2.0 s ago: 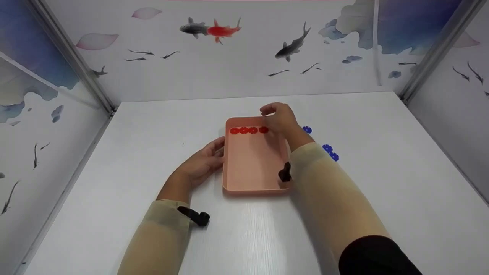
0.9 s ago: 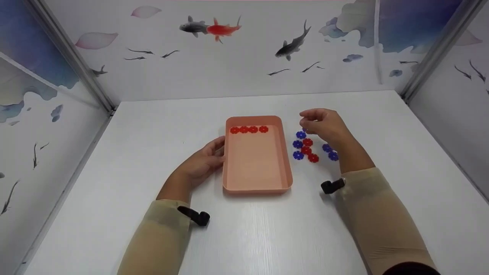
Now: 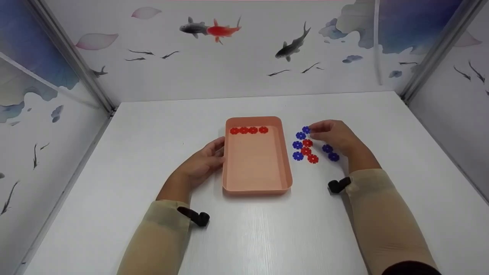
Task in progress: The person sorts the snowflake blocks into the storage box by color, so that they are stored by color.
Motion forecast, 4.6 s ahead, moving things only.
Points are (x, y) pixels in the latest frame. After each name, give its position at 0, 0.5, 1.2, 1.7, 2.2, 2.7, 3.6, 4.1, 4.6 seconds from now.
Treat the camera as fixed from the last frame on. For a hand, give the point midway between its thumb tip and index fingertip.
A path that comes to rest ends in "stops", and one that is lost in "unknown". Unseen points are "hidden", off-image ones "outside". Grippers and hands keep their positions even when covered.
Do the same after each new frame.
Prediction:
red snowflake block: (307, 143) (307, 143) (307, 143) (309, 143) (310, 140) (297, 127) (249, 120) (235, 125) (234, 138)
right hand: (313, 134) (311, 141) (312, 143) (310, 143) (312, 138) (300, 124) (253, 117) (238, 121) (241, 132)

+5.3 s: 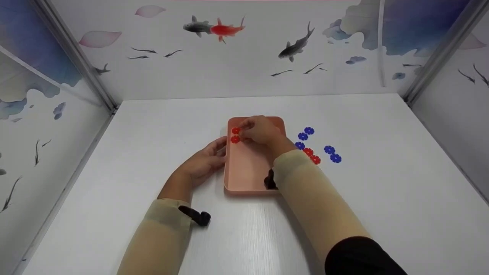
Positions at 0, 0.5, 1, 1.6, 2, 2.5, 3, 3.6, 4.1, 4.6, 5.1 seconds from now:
red snowflake block: (308, 152) (308, 152) (308, 152) (308, 152) (308, 152) (308, 152) (308, 152) (308, 150) (310, 148) (305, 137) (284, 129)
right hand: (243, 133) (240, 125) (255, 114) (303, 123) (309, 130) (311, 144) (309, 149) (309, 149) (310, 148) (308, 135) (289, 127)

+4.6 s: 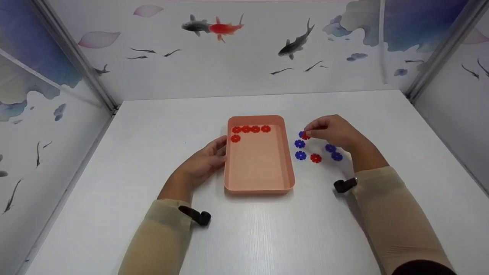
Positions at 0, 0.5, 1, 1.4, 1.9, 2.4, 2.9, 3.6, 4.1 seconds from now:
red snowflake block: (306, 135) (284, 128) (262, 120) (251, 121) (245, 125) (245, 135) stops
right hand: (309, 134) (289, 126) (267, 118) (253, 117) (248, 120) (250, 129) (250, 129) (248, 108) (281, 111)

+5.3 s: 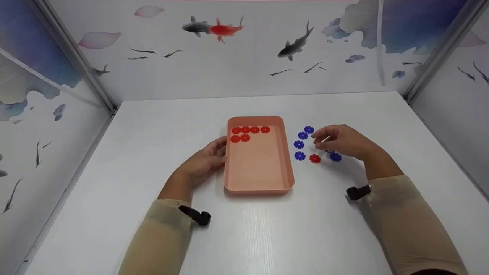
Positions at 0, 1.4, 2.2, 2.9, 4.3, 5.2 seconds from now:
red snowflake block: (315, 158) (315, 158) (308, 149) (274, 128) (256, 133) (256, 138)
right hand: (316, 144) (316, 159) (310, 148) (278, 125) (260, 125) (257, 126)

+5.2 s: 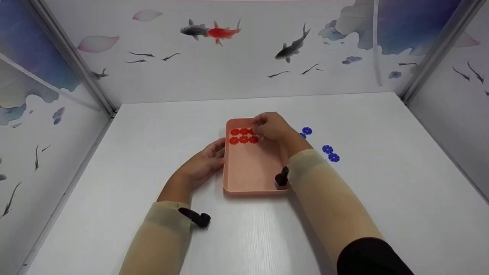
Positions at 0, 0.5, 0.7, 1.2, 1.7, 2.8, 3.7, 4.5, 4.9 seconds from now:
blue snowflake block: (334, 157) (334, 157) (334, 157) (334, 157) (334, 157) (333, 157) (335, 156) (311, 145) (287, 150)
right hand: (255, 127) (260, 118) (271, 118) (305, 126) (331, 132) (336, 157) (336, 157) (313, 142) (290, 148)

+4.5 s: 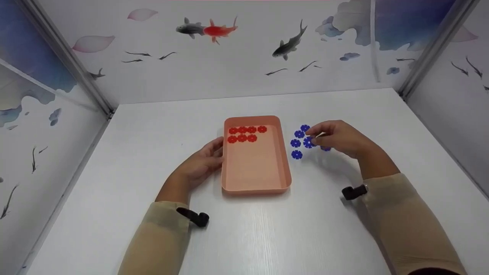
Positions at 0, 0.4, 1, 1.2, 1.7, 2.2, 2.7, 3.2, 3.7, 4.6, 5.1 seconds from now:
blue snowflake block: (309, 142) (285, 148) (240, 137) (234, 136) (232, 143) (232, 154) stops
right hand: (312, 140) (289, 146) (243, 133) (237, 132) (234, 139) (236, 146) (235, 145) (237, 126) (266, 125) (321, 132) (326, 140)

